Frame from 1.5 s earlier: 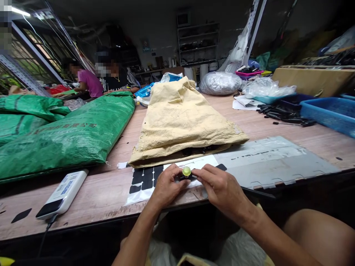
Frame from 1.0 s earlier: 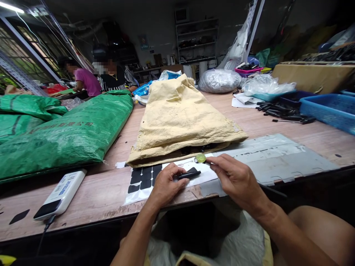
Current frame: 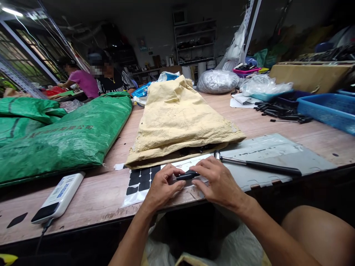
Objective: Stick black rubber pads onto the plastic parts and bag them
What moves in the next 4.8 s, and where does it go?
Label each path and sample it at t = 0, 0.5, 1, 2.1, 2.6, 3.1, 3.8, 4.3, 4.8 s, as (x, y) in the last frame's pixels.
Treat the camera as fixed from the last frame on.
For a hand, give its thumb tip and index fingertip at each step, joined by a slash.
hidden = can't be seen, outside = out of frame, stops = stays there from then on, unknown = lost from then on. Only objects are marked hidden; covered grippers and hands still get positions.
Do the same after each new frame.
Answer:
small mallet with yellow-green face and black handle: (252, 164) (252, 164) (252, 164) (252, 164) (251, 163) (245, 172) (220, 187) (230, 182) (224, 183)
left hand: (185, 181)/(185, 174) (181, 170)/(182, 170) (182, 174)/(184, 171) (179, 179)/(186, 178) (185, 179)/(185, 173) (185, 178)/(188, 173) (184, 180)/(188, 175) (183, 180)/(184, 172) (182, 172)/(186, 174)
right hand: (197, 178)/(191, 171) (184, 177)/(181, 170) (179, 175)/(187, 173) (184, 178)/(187, 180) (232, 159)/(235, 157) (229, 166)/(232, 164) (213, 181)/(201, 163) (220, 175)/(212, 161) (215, 178)/(206, 163)

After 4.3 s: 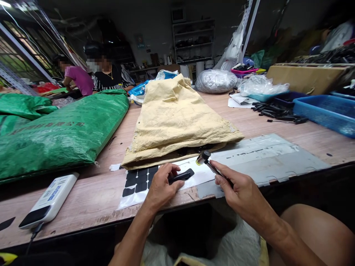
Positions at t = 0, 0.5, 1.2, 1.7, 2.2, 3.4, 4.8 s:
small mallet with yellow-green face and black handle: (229, 183) (223, 184) (228, 184) (260, 171) (259, 168) (259, 168) (262, 168)
left hand: (181, 181)/(182, 172) (180, 172)/(184, 174) (179, 171)/(183, 174) (178, 169)/(174, 183) (183, 176)/(184, 179) unknown
right hand: (218, 176)/(210, 161) (213, 178)/(205, 163) (217, 175)/(205, 160) (230, 162)/(221, 155) (189, 181)/(188, 177) (205, 177)/(200, 171) (234, 158)/(231, 151)

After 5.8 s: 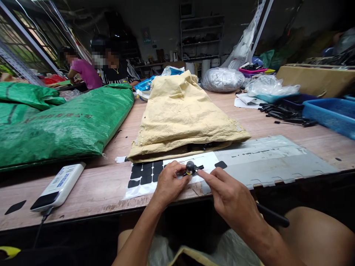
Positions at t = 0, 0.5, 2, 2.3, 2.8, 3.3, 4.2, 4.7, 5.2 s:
small mallet with yellow-green face and black handle: (227, 189) (236, 186) (260, 169) stops
slim black plastic part: (190, 171) (191, 170) (191, 172) (192, 173) (192, 176) (182, 184) (188, 197) (198, 236) (204, 229)
left hand: (189, 176)/(191, 172) (189, 176)/(190, 170) (183, 165)/(183, 179) (183, 167)/(185, 181) (186, 169)/(185, 182) (183, 164)/(194, 169) (196, 202)/(192, 194) (208, 244)/(202, 236) (205, 226)/(200, 229)
right hand: (216, 181)/(199, 168) (224, 177)/(209, 165) (195, 175)/(192, 173) (194, 177)/(193, 172) (192, 180)/(192, 175) (188, 184)/(176, 181) (200, 202)/(197, 201) (214, 238)/(214, 247) (210, 245)/(213, 238)

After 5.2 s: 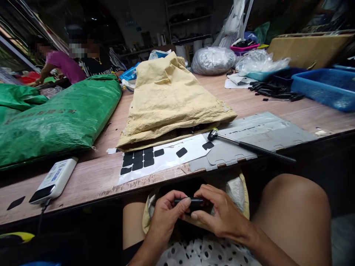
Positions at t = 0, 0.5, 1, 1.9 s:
left hand: (191, 198)/(188, 202) (191, 201)/(188, 204) (191, 205)/(197, 201) (187, 200)/(194, 201)
right hand: (197, 214)/(199, 208) (197, 209)/(198, 208) (197, 207)/(198, 207) (195, 204)/(199, 206)

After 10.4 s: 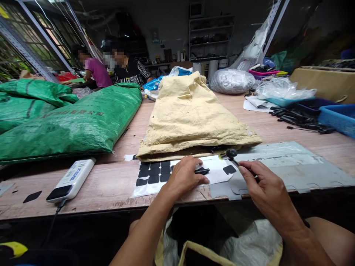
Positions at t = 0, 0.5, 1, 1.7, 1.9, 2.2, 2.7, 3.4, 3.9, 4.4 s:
small mallet with yellow-green face and black handle: (257, 180) (259, 186) (246, 187) (237, 191) (235, 189) (236, 188) (256, 178) (265, 170) stops
slim black plastic part: (200, 171) (195, 170) (196, 173) (195, 173) (196, 172) (195, 172) (195, 170) (210, 190) hidden hidden
left hand: (207, 181)/(202, 168) (199, 175)/(199, 163) (198, 178)/(199, 172) (196, 177)/(199, 172) (197, 177)/(197, 173) (197, 177)/(198, 174) (197, 171)/(198, 172) (208, 190)/(212, 194) (224, 249)/(226, 239) (190, 128)/(192, 122)
right hand: (242, 168)/(237, 165) (245, 175)/(241, 173) (230, 175)/(225, 171) (218, 177)/(211, 171) (217, 176)/(210, 167) (216, 176)/(207, 168) (235, 168)/(229, 161) (245, 166)/(242, 161) stops

